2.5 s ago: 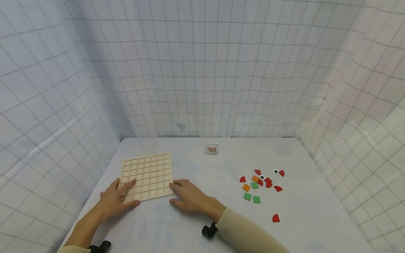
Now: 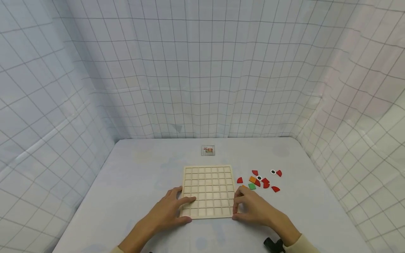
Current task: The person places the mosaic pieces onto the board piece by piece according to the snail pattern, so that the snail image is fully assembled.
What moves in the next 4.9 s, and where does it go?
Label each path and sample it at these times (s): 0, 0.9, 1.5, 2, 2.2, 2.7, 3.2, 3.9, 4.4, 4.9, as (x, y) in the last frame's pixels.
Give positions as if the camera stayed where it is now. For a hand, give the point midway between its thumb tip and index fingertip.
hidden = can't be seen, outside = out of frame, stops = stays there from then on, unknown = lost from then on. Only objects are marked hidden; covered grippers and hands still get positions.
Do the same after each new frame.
white eye tile with black dot: (259, 178) (259, 178) (259, 178) (258, 176) (254, 174) (236, 172) (213, 174) (197, 177) stops
right hand: (227, 216) (252, 177) (252, 180) (251, 177) (247, 176) (229, 173) (206, 175) (190, 178) stops

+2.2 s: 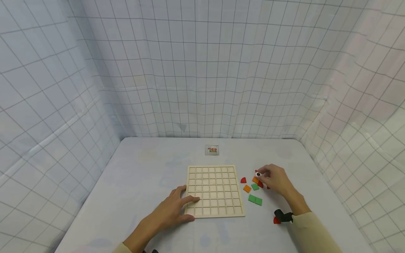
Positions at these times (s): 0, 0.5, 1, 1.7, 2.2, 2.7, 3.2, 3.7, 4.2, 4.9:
white eye tile with black dot: (258, 174) (240, 172) (218, 173) (202, 176) stops
right hand: (251, 176) (233, 173) (210, 174) (194, 177) (194, 175) (191, 176) (192, 176) (205, 172) (231, 169) (267, 171)

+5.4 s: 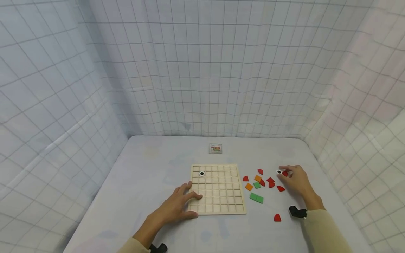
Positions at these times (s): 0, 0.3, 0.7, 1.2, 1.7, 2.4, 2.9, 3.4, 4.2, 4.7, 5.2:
white eye tile with black dot: (279, 171) (278, 171) (278, 171) (275, 170) (266, 168) (249, 168) (234, 169) (218, 172) (210, 173) stops
right hand: (272, 173) (271, 173) (271, 173) (268, 171) (259, 169) (242, 168) (227, 170) (210, 173) (204, 174) stops

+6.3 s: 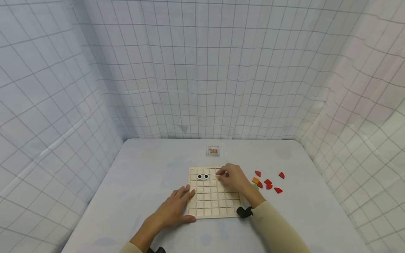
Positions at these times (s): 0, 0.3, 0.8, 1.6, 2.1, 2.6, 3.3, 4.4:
red quarter-circle tile: hidden hidden hidden (243, 181) (244, 180) (244, 180) (241, 178) (213, 179)
right hand: (211, 176) (220, 176) (233, 177) (236, 181) (237, 181) (238, 180) (235, 177) (207, 178)

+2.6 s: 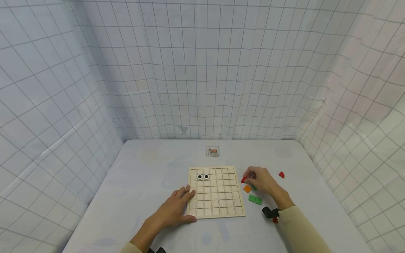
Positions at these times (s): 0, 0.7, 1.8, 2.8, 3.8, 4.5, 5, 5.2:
red quarter-circle tile: (244, 180) (241, 178) (213, 179) (200, 183) stops
right hand: (238, 180) (235, 177) (208, 178) (194, 181) (194, 182) (205, 182) (225, 175) (233, 172)

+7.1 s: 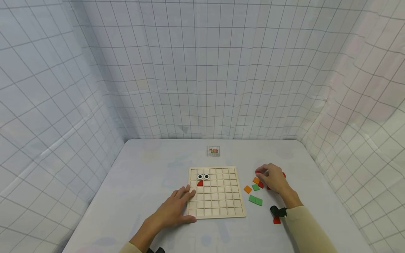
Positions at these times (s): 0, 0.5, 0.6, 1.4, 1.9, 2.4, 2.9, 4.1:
red quarter-circle tile: (258, 172) (258, 172) (258, 172) (245, 170) (231, 173) (216, 178) (209, 181) (207, 183)
right hand: (250, 174) (250, 172) (250, 171) (238, 169) (225, 172) (210, 176) (202, 179) (200, 182)

